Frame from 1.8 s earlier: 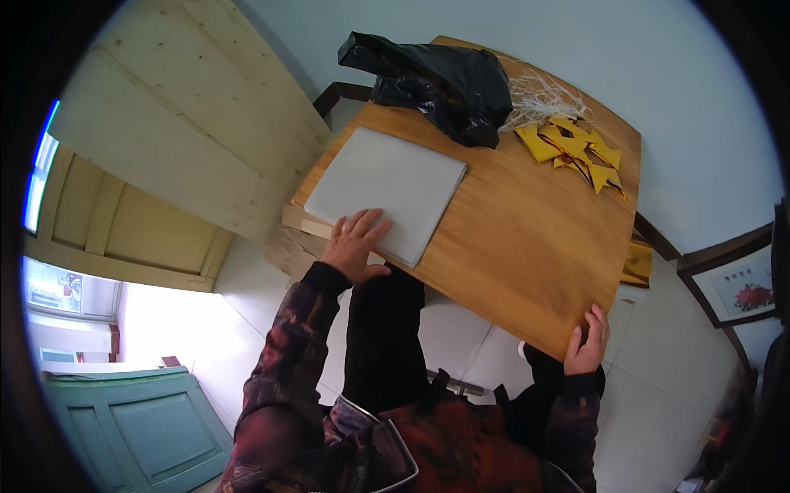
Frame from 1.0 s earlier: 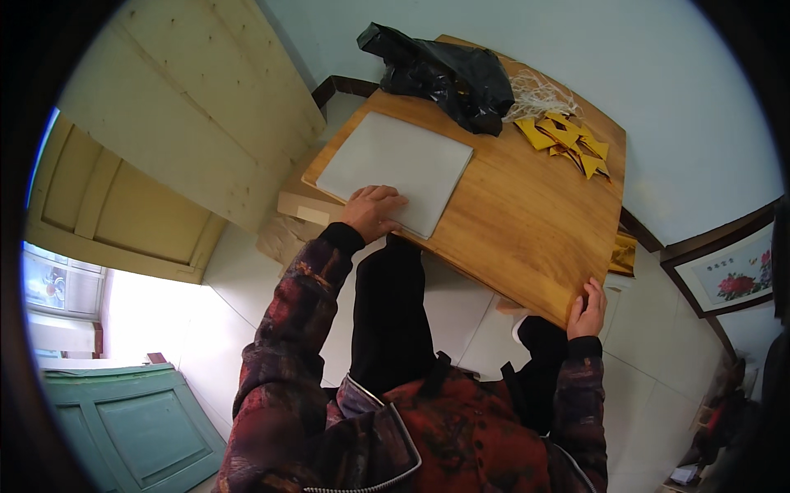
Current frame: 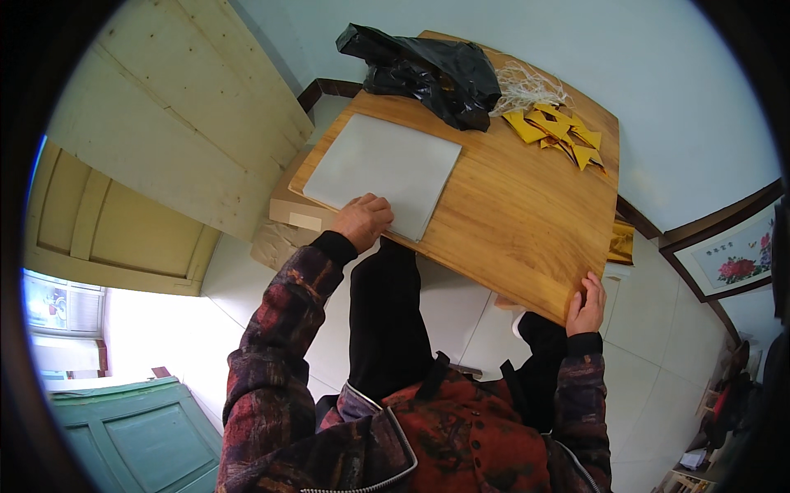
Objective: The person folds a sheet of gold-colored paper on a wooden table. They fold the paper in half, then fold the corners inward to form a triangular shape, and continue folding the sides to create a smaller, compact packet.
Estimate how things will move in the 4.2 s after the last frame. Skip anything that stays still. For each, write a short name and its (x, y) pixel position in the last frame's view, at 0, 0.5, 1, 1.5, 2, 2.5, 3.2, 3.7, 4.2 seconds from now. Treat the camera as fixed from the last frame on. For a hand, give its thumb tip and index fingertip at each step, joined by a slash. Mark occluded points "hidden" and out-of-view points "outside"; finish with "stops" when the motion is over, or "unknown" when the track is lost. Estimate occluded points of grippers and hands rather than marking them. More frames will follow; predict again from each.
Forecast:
gold foil paper sheet with white back: (384, 175) (385, 179) (386, 179) (386, 173) (387, 171) (383, 177) (539, 245) (558, 264) (547, 262)
left hand: (385, 229)/(387, 221) (388, 243)/(396, 225) (389, 237)/(390, 233) (389, 221)/(387, 220) (395, 224)/(391, 218) (413, 237)/(411, 231) (459, 265)/(465, 265) (462, 277)/(468, 275) (460, 253)/(455, 253)
right hand: (580, 295)/(585, 280) (578, 294)/(584, 280) (578, 295)/(584, 281) (576, 295)/(582, 281) (568, 294)/(576, 278) (423, 231)/(426, 226) (568, 297)/(562, 290) (579, 309)/(577, 310) (579, 288)/(582, 297)

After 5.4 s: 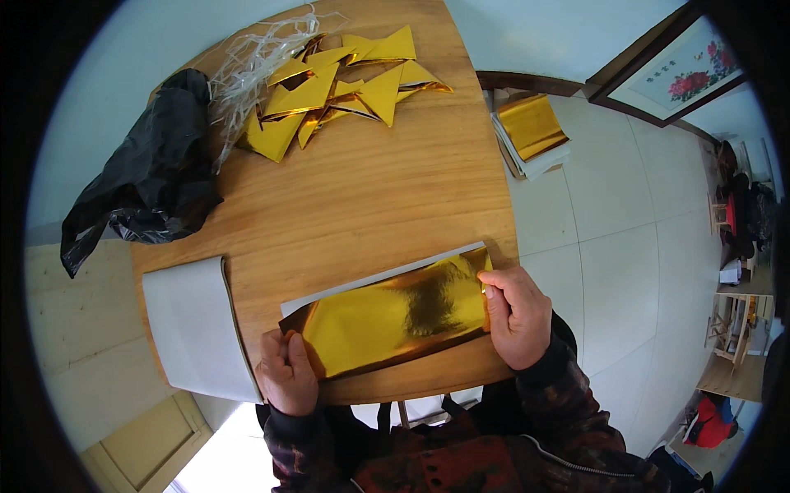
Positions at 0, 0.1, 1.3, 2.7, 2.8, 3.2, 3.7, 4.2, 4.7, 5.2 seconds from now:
left hand: (291, 335)/(286, 337) (292, 336)/(286, 338) (318, 338)/(294, 325) (315, 335)/(296, 315) (316, 335)/(297, 315) (307, 340)/(295, 317) (293, 337)/(282, 315) stops
right hand: (491, 288)/(488, 277) (491, 287)/(487, 276) (508, 278)/(497, 269) (508, 278)/(497, 269) (508, 277)/(497, 267) (497, 282)/(492, 271) (489, 284)/(487, 269) (487, 283)/(485, 268) (487, 282)/(484, 265) (493, 279)/(483, 259)

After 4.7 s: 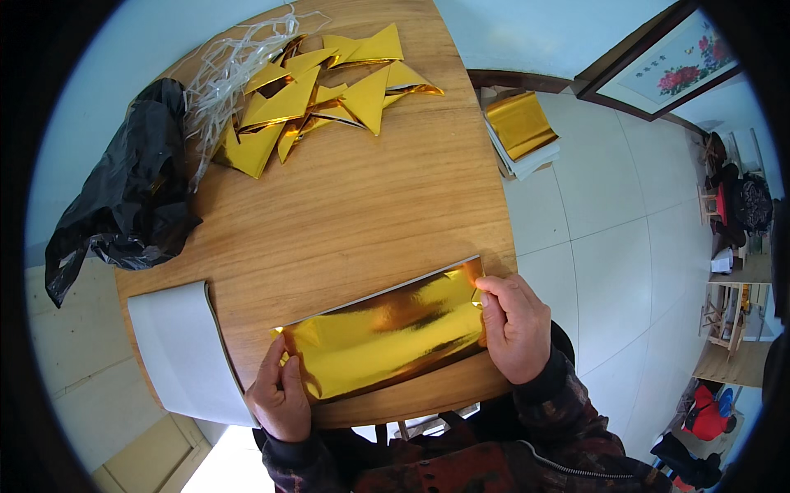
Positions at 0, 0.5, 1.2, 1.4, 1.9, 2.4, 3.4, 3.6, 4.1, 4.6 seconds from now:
gold foil paper sheet with white back: (385, 332) (385, 331) (385, 330) (385, 330) (384, 329) (386, 336) (390, 338) (388, 337) (380, 321) (381, 307)
left hand: (289, 362)/(276, 340) (286, 357)/(277, 336) (287, 357)/(277, 334) (286, 358)/(277, 337) (285, 356)/(276, 334) (307, 357)/(293, 337) (309, 358)/(294, 337) (305, 356)/(293, 338) (313, 348)/(293, 329) (335, 349)/(288, 310)
right hand: (486, 298)/(482, 281) (492, 294)/(480, 274) (491, 295)/(481, 271) (491, 295)/(481, 271) (490, 293)/(481, 269) (499, 291)/(486, 265) (503, 291)/(490, 263) (498, 292)/(487, 265) (462, 303)/(477, 255) (451, 319)/(475, 235)

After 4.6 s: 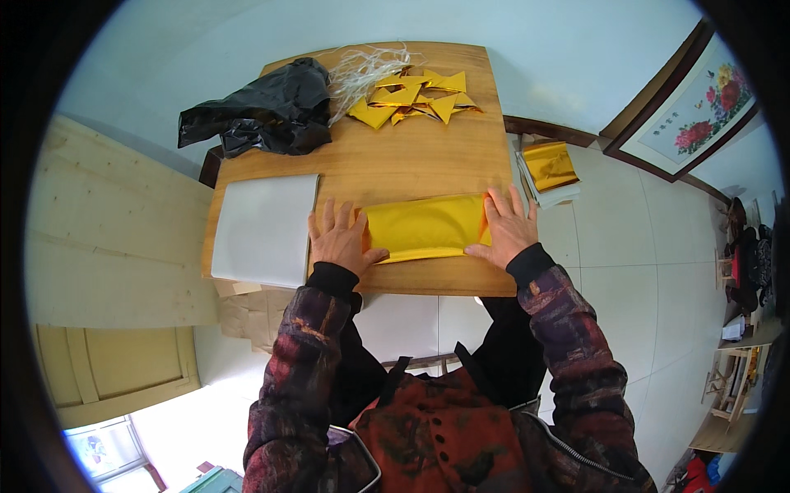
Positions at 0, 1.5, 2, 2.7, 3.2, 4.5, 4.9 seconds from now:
left hand: (384, 252)/(361, 217) (379, 257)/(360, 215) (377, 229)/(362, 216) (388, 236)/(361, 214) (394, 253)/(361, 211) (378, 261)/(360, 212) (378, 262)/(360, 213)
right hand: (469, 251)/(493, 198) (477, 249)/(489, 201) (476, 225)/(490, 201) (473, 226)/(489, 197) (468, 249)/(493, 195) (480, 228)/(490, 198) (489, 241)/(490, 199)

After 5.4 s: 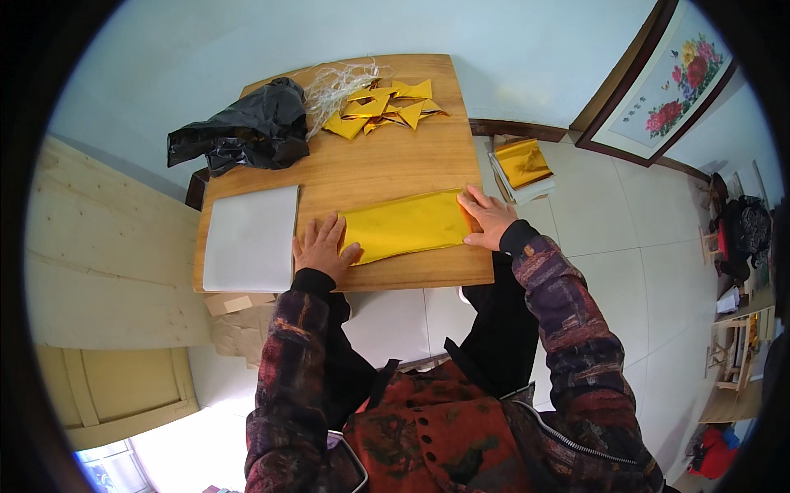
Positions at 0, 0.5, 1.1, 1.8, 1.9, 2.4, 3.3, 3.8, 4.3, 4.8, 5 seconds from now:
left hand: (360, 252)/(339, 219) (360, 260)/(341, 220) (363, 262)/(343, 222) (355, 277)/(336, 231) (354, 278)/(336, 232) unknown
right hand: (467, 244)/(461, 196) (469, 243)/(469, 192) (404, 242)/(392, 215) (417, 269)/(407, 225) (419, 269)/(408, 223) (424, 266)/(413, 221) (434, 260)/(423, 216) (430, 255)/(421, 214) (407, 254)/(408, 218) (429, 263)/(441, 226) (446, 267)/(460, 230)

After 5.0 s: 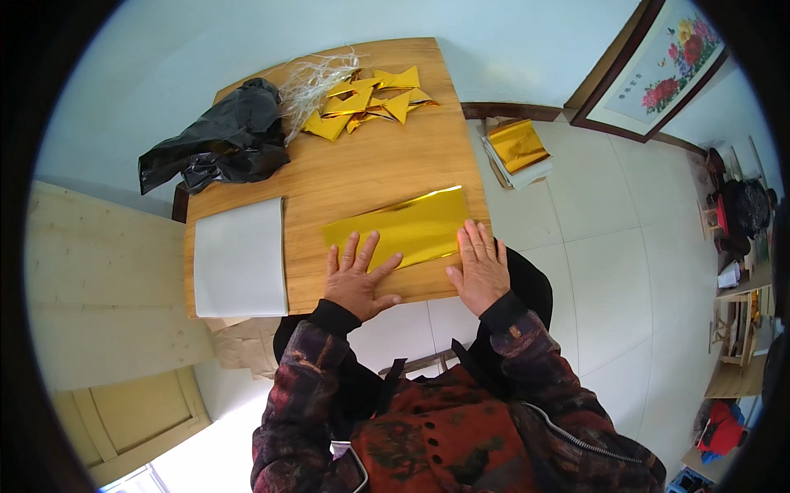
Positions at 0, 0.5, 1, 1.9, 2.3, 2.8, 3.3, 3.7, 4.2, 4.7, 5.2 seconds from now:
gold foil paper sheet with white back: (399, 230) (401, 232) (401, 233) (401, 232) (401, 233) (396, 232) (399, 227) (396, 229) (395, 265) (334, 256) (363, 269)
left hand: (399, 302)/(397, 256) (401, 299)/(398, 256) (401, 298)/(400, 254) (368, 317)/(354, 275) unknown
right hand: (447, 270)/(460, 230) (444, 296)/(458, 248) (428, 300)/(429, 253) (437, 297)/(450, 247) (396, 276)/(406, 232) (450, 225)/(470, 187) (406, 247)/(408, 209) (453, 234)/(468, 196) (471, 292)/(483, 264) (494, 280)/(494, 260) (493, 279)/(493, 261)

